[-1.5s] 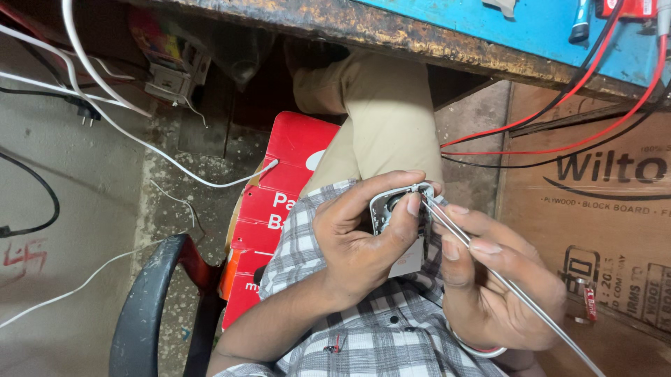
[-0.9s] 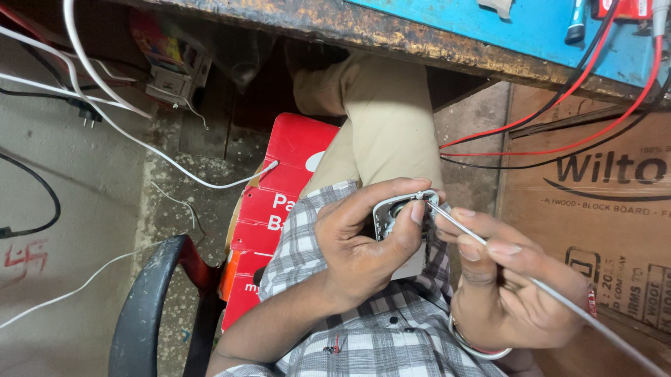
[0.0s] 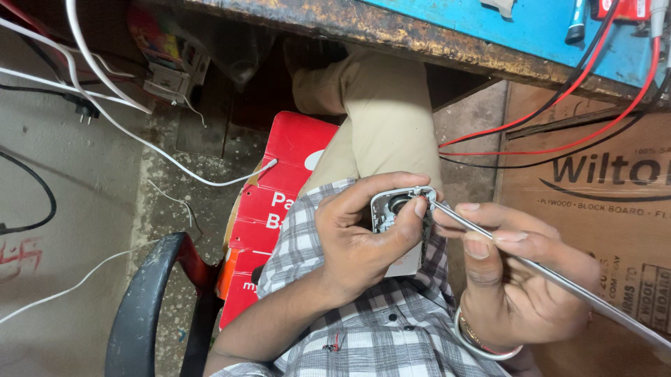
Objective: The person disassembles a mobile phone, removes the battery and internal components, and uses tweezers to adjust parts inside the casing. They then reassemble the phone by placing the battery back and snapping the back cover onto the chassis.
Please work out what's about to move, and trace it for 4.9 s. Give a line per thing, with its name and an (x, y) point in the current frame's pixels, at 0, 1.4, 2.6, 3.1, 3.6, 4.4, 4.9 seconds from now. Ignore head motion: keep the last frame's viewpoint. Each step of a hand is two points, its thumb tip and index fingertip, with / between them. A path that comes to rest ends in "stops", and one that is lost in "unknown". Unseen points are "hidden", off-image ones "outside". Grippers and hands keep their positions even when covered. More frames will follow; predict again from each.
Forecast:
white mobile phone chassis: (402, 230) (413, 240) (399, 100) hidden hidden (493, 206) (505, 214)
metal tweezers: (550, 274) (489, 210) outside stops
small gray and black plate: hidden hidden outside outside outside (519, 172) (514, 187)
left hand: (420, 207)/(420, 181) (434, 223)/(438, 205) outside unknown
right hand: (484, 232)/(525, 230) (453, 212)/(452, 213) outside outside unknown

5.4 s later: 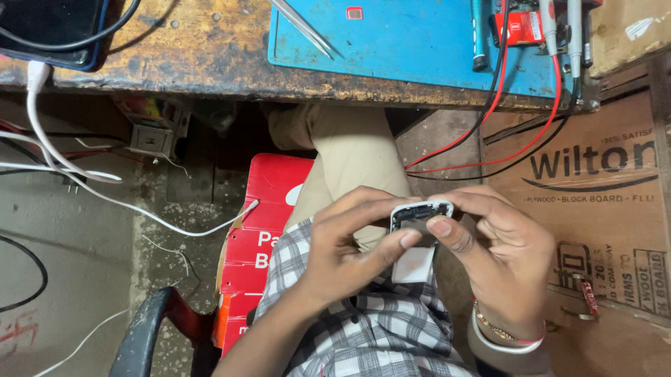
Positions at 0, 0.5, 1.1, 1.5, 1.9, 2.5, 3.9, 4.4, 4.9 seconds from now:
white mobile phone chassis: (417, 239) (418, 234) (412, 235) (418, 210) (414, 218) (397, 213) (369, 212) (370, 209) (363, 206)
small gray and black plate: (419, 224) (424, 221) (420, 223) (419, 209) (411, 208) (400, 207) (362, 192) (358, 189) hidden
left hand: (407, 235)/(412, 197) (407, 236)/(411, 209) (401, 236)/(405, 212) (401, 229)/(403, 205) (402, 241)/(406, 211) (386, 223)/(387, 202) (355, 208)/(355, 184) (348, 212)/(349, 178) (336, 210)/(337, 177)
right hand: (437, 223)/(440, 197) (438, 221)/(441, 197) (436, 236)/(436, 194) (427, 226)/(431, 189) (422, 226)/(416, 197) (401, 214)/(396, 191) (368, 224)/(379, 205) (357, 231)/(373, 194) (356, 227)/(373, 184)

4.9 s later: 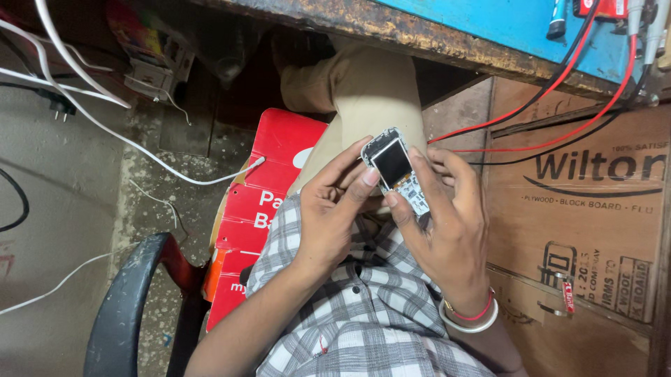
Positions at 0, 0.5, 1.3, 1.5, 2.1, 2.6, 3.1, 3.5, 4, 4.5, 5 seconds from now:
white mobile phone chassis: (398, 174) (388, 167) (312, 145) (317, 145) (355, 151) (360, 160) (365, 167) (360, 168) (365, 163) (371, 180) (381, 193)
dark blue phone front cover with keypad: hidden hidden hidden hidden outside (424, 137) (438, 145) (422, 168) (416, 157) (383, 170) (382, 195)
left hand: (369, 174)/(370, 140) (381, 188)/(376, 149) (333, 182)/(335, 161) (340, 186)/(338, 161) (370, 195)/(350, 133) (371, 207)/(335, 137) (373, 214)/(343, 140) (373, 213)/(339, 144) (376, 211)/(340, 142) (378, 224)/(352, 149) (360, 201)/(368, 172)
right hand: (389, 196)/(418, 150) (410, 201)/(406, 177) unknown

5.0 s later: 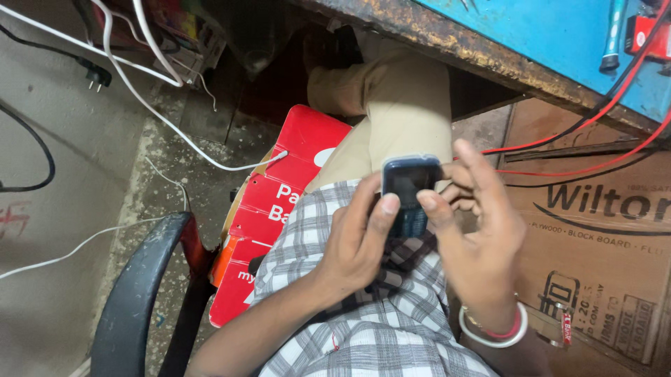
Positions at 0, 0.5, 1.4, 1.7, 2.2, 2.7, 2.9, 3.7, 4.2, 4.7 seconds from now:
white mobile phone chassis: (409, 195) (400, 238) (387, 238) (389, 235) (379, 208) (373, 199) (409, 216) (394, 179) (394, 147) (399, 155)
dark blue phone front cover with keypad: (410, 197) (402, 248) (386, 250) (389, 244) (376, 201) (369, 209) (408, 225) hidden hidden hidden
left hand: (388, 200)/(395, 174) (363, 203)/(381, 215) (332, 269)/(378, 225) (355, 243)/(369, 223) (364, 203)/(347, 203) (267, 139)/(318, 165) (381, 178)/(372, 189) (353, 109)/(387, 144) (343, 132)/(406, 96) (330, 134)/(409, 108)
right hand: (422, 198)/(442, 159) (395, 249)/(414, 221) (391, 249)/(404, 217) (393, 235)/(400, 211) (392, 218)/(395, 196) (415, 232)/(409, 196) (422, 223)/(428, 199) (432, 200)/(435, 171) outside outside

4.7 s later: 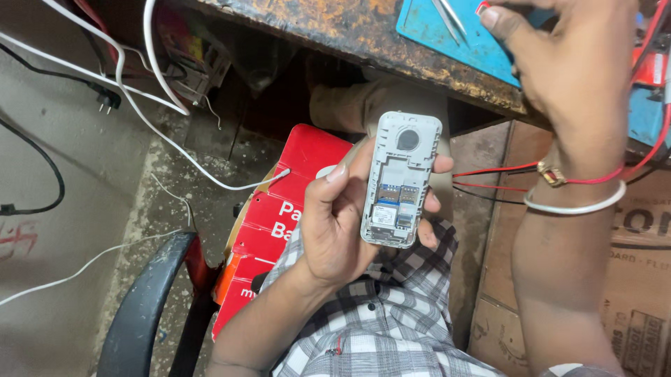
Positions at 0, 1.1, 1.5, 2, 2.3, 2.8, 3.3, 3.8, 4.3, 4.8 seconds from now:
white mobile phone chassis: (401, 179) (420, 183) (415, 183) (412, 181) (418, 183) (421, 189) (420, 196) (431, 194) (436, 202) (440, 202)
dark blue phone front cover with keypad: hidden hidden hidden (399, 126) (399, 141) (402, 149) (407, 153) (412, 157) (418, 173) (421, 173)
red and white SIM card: (483, 8) (430, 186) (426, 182) (421, 182) (428, 190) (431, 198) (431, 206) (438, 208) (440, 216) (450, 213)
left hand: (337, 159)/(410, 135) (416, 220)/(413, 133) (422, 207)/(407, 133) (421, 192)/(406, 138) (428, 207)/(406, 142) (428, 213)/(409, 151) (424, 223)/(407, 163) (428, 220)/(414, 165) (428, 225)/(416, 173) (438, 223)/(424, 174)
right hand: (497, 19)/(504, 8) (448, 193)/(449, 171) (454, 193)/(444, 172) (466, 217)/(437, 176) (463, 224)/(440, 184) (456, 228)/(444, 194) (448, 227)/(444, 200) (427, 237)/(453, 205) (444, 225)/(453, 214) (456, 225)/(464, 213)

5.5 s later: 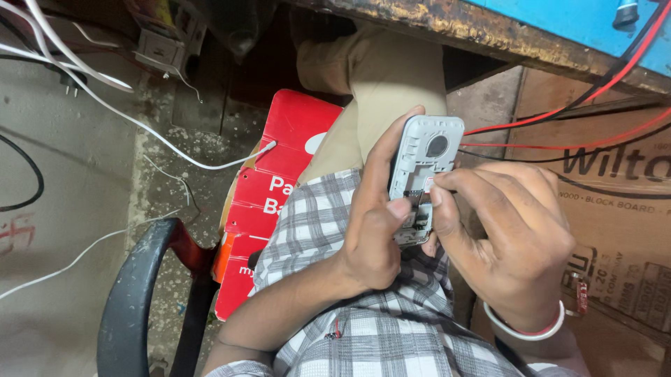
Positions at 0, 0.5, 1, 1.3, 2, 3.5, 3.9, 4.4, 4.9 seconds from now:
white mobile phone chassis: (423, 178) (429, 163) (432, 163) (437, 163) (432, 169) (438, 177) (437, 180) (433, 190) (433, 180)
dark blue phone front cover with keypad: (398, 141) (404, 121) (408, 132) (415, 129) (405, 150) (409, 156) (409, 160) (413, 138) hidden
red and white SIM card: (428, 183) (439, 172) (436, 173) (439, 176) (439, 184) (442, 197) (436, 203) (439, 213) (436, 201)
left hand: (405, 205)/(411, 115) (429, 177)/(408, 122) (429, 182)/(406, 122) (435, 192)/(415, 118) (430, 197)/(409, 130) (432, 212)/(408, 142) (431, 214)/(406, 146) (432, 217)/(416, 156) (429, 215)/(416, 134)
right hand: (434, 191)/(447, 179) (449, 194)/(454, 171) (445, 197)/(455, 173) (459, 199)/(459, 172) (466, 213)/(456, 179) (456, 212)/(461, 196) (445, 217)/(450, 197) (485, 220)/(525, 188) (515, 230)/(557, 189)

